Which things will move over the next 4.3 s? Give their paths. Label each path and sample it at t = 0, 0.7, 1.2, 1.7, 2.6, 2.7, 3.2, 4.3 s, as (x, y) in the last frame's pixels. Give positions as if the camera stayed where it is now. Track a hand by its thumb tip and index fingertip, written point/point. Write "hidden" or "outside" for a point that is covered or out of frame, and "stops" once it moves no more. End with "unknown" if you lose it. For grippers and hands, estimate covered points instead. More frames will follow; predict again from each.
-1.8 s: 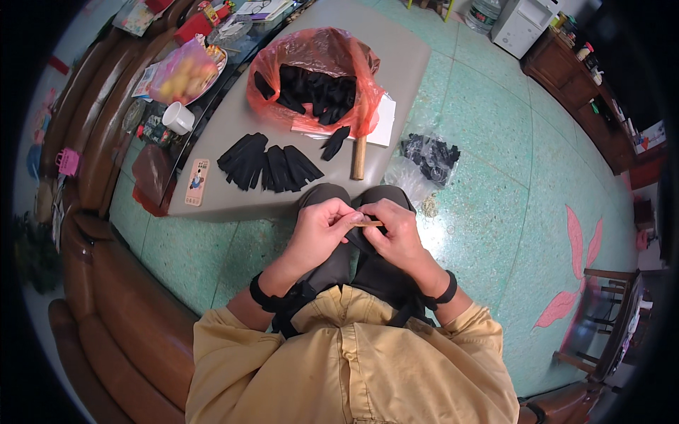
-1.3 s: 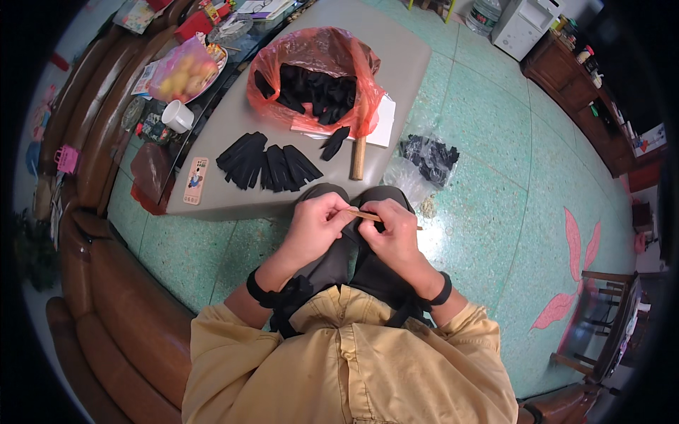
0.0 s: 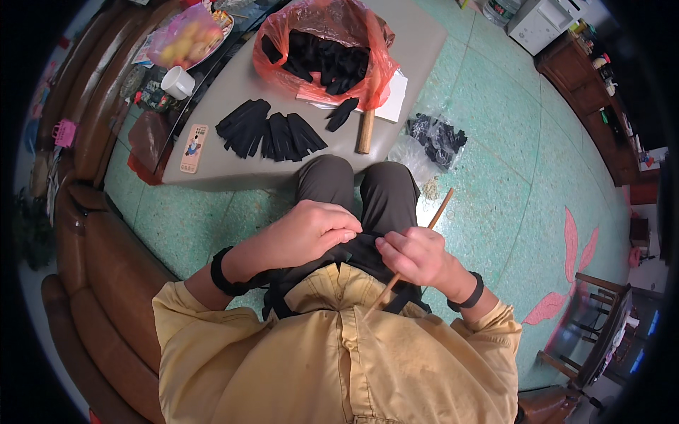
thin wooden stick: (410, 257) (421, 261) (422, 256) (438, 233) (431, 221) (428, 218) (419, 217) (420, 194)
black fabric glove piece: (366, 242) (372, 245) (376, 225) (374, 211) (374, 203) (370, 202) (367, 202) (351, 176)
left hand: (344, 230)/(351, 228) (359, 236)/(365, 231) (356, 227)/(362, 218) (361, 212)/(363, 201) (361, 203)/(368, 192) (360, 202)/(369, 192) (364, 206)/(367, 198) (336, 161)/(350, 154)
right hand: (390, 248)/(385, 243) (397, 253)/(394, 249) (395, 233)/(405, 222) (396, 224)/(407, 218) (392, 212)/(397, 212) (389, 210)/(394, 212) (381, 208)/(385, 211) (397, 177)/(401, 183)

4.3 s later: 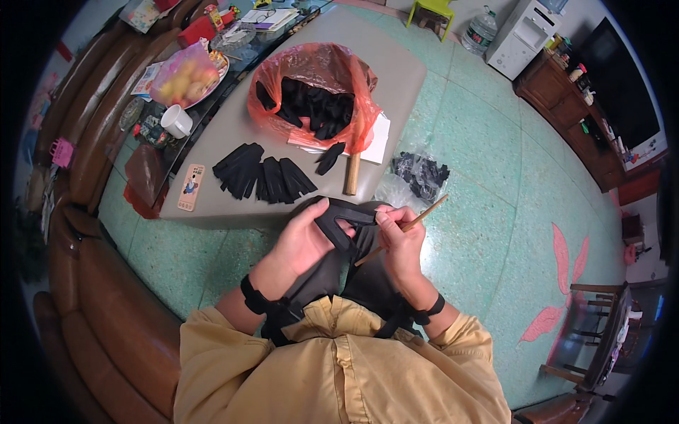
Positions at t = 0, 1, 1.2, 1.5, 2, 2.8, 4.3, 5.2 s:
thin wooden stick: (402, 230) (383, 251) (377, 257) (396, 232) (376, 251) (375, 259) (374, 248) (370, 252)
black fabric glove piece: (339, 217) (326, 210) (328, 214) (335, 211) (333, 214) (341, 222) (328, 223) (330, 219)
left hand: (325, 204)/(338, 197) (349, 225)/(347, 220) (351, 229)/(347, 227) (351, 228)/(344, 227) (348, 230)/(338, 229) (350, 239)/(336, 233) (335, 232)/(337, 226) (345, 236)/(333, 231)
right hand: (381, 215)/(385, 221) (365, 229)/(369, 221) (363, 235)/(365, 227) (368, 227)/(368, 227) (357, 238)/(365, 231) (360, 241)/(363, 235) (360, 231)/(356, 236) (354, 242)/(358, 240)

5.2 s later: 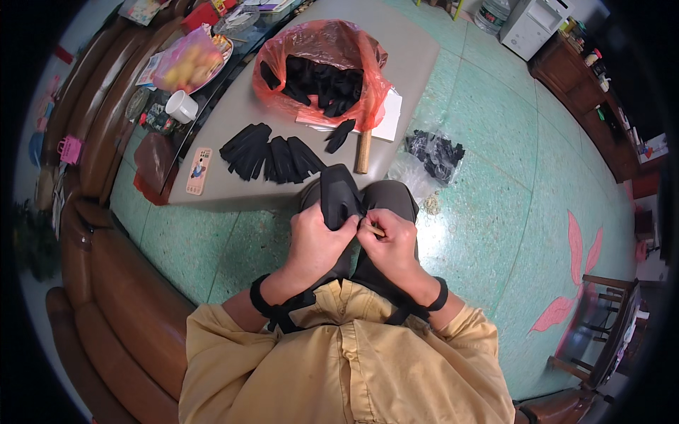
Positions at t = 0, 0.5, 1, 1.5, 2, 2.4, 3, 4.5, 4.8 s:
thin wooden stick: (381, 233) (391, 225) (391, 232) (402, 235) (409, 232) (412, 223) (408, 225) (388, 219) (396, 219)
black fabric glove piece: (339, 198) (329, 193) (356, 210) (360, 218) (372, 217) (353, 220) (351, 218) (347, 210) (353, 216)
left hand: (355, 216)/(342, 211) (349, 204)/(343, 201) (342, 215)/(354, 198) (348, 216)/(353, 207) (362, 216)/(368, 205) (364, 220)/(365, 217) (354, 220)/(346, 210) (355, 206)/(351, 205) (357, 202)/(354, 201)
right hand: (364, 223)/(368, 221) (361, 216)/(362, 216) (377, 224)/(382, 219) (376, 228)/(384, 222) (386, 223)/(394, 226) (382, 219)/(388, 223) (380, 224)/(381, 218) (365, 217)/(368, 213) (368, 219)/(370, 214)

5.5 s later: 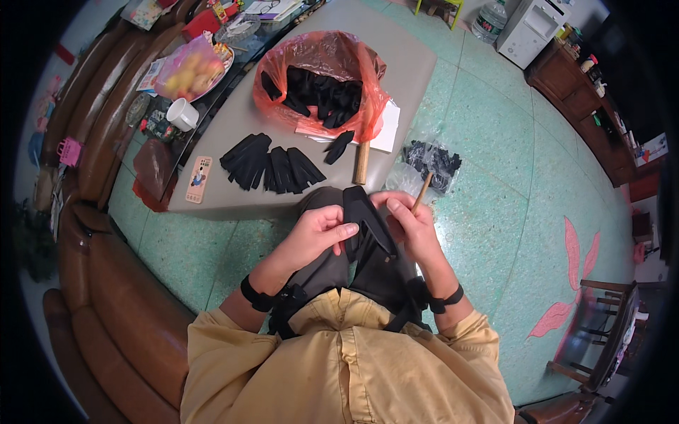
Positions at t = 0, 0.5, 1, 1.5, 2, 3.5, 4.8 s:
thin wooden stick: (412, 213) (403, 215) (390, 246) (395, 222) (395, 223) (401, 224) (385, 238)
black fabric glove piece: (362, 218) (357, 209) (355, 230) (358, 214) (358, 219) (363, 215) (355, 226)
left hand: (357, 227)/(354, 230) (350, 210)/(350, 206) (350, 229)/(352, 220) (358, 229)/(355, 215) (353, 208)/(356, 211) (357, 223)/(351, 224) (361, 229)/(359, 230)
right hand: (383, 208)/(377, 210) (378, 215)/(377, 208) (372, 240)/(361, 226) (368, 221)/(369, 216) (367, 218)/(371, 211) (368, 223)/(375, 224) (367, 240)/(364, 245)

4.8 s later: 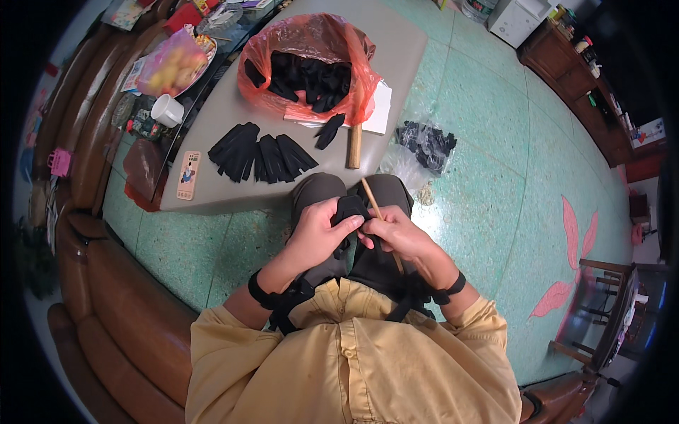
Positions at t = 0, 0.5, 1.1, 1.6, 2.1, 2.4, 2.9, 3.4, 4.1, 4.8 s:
thin wooden stick: (383, 225) (387, 218) (393, 218) (385, 226) (385, 222) (387, 215) (387, 222) (399, 224) (398, 224) (392, 217)
black fabric glove piece: (351, 214) (347, 211) (347, 209) (343, 213) (340, 210) (340, 208) (339, 211) (334, 203) (329, 197) (331, 194)
left hand: (357, 217)/(355, 218) (355, 210)/(357, 217) (356, 213)/(359, 216) (356, 219)/(358, 221) (350, 207)/(344, 209) (350, 211)/(355, 212) (353, 215)/(354, 219) (348, 208)/(350, 209) (342, 200)/(344, 201) (352, 209)/(349, 213)
right hand: (364, 228)/(361, 234) (367, 225)/(358, 229) (368, 219)/(369, 216) (362, 224)/(369, 221) (360, 218)/(369, 222) (363, 217)/(371, 219) (362, 223)/(372, 226) (366, 226)/(365, 219) stops

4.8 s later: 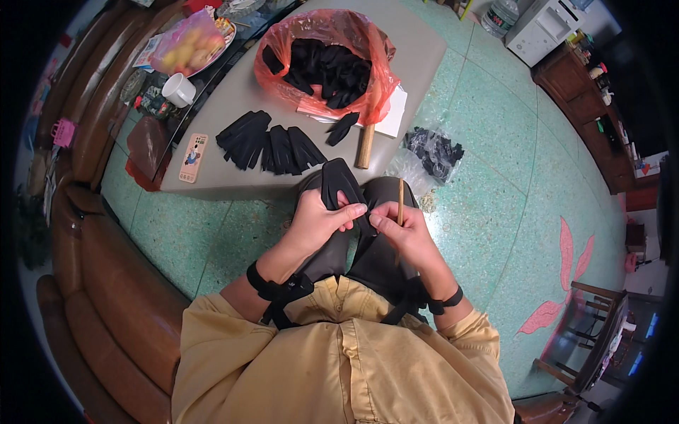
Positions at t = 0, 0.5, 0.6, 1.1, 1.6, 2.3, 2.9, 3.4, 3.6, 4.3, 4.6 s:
thin wooden stick: (400, 220) (399, 232) (395, 233) (383, 231) (399, 227) (399, 235) (399, 242) (396, 250) (390, 257) (408, 231) (406, 231)
black fabric glove piece: (342, 191) (341, 190) (345, 190) (352, 196) (341, 188) (345, 195) (349, 204) (355, 210) (350, 216) (358, 214) (359, 220)
left hand: (361, 208)/(357, 212) (361, 206)/(360, 208) (363, 207)/(362, 210) (360, 207)/(351, 209) (360, 204)/(358, 207) (341, 172)/(350, 181) (354, 200)/(363, 199) (359, 216)/(369, 213) (354, 214)/(366, 211) (366, 214)/(368, 216) (365, 215)/(366, 218)
right hand: (374, 218)/(373, 219) (375, 224)/(379, 214) (373, 226)/(378, 216) (367, 224)/(374, 221) (367, 221)/(367, 217) (373, 226)/(371, 235) (374, 238)/(378, 236) (373, 236)/(379, 227) (368, 236)/(378, 229) (378, 228)/(377, 227) (377, 230)/(376, 229)

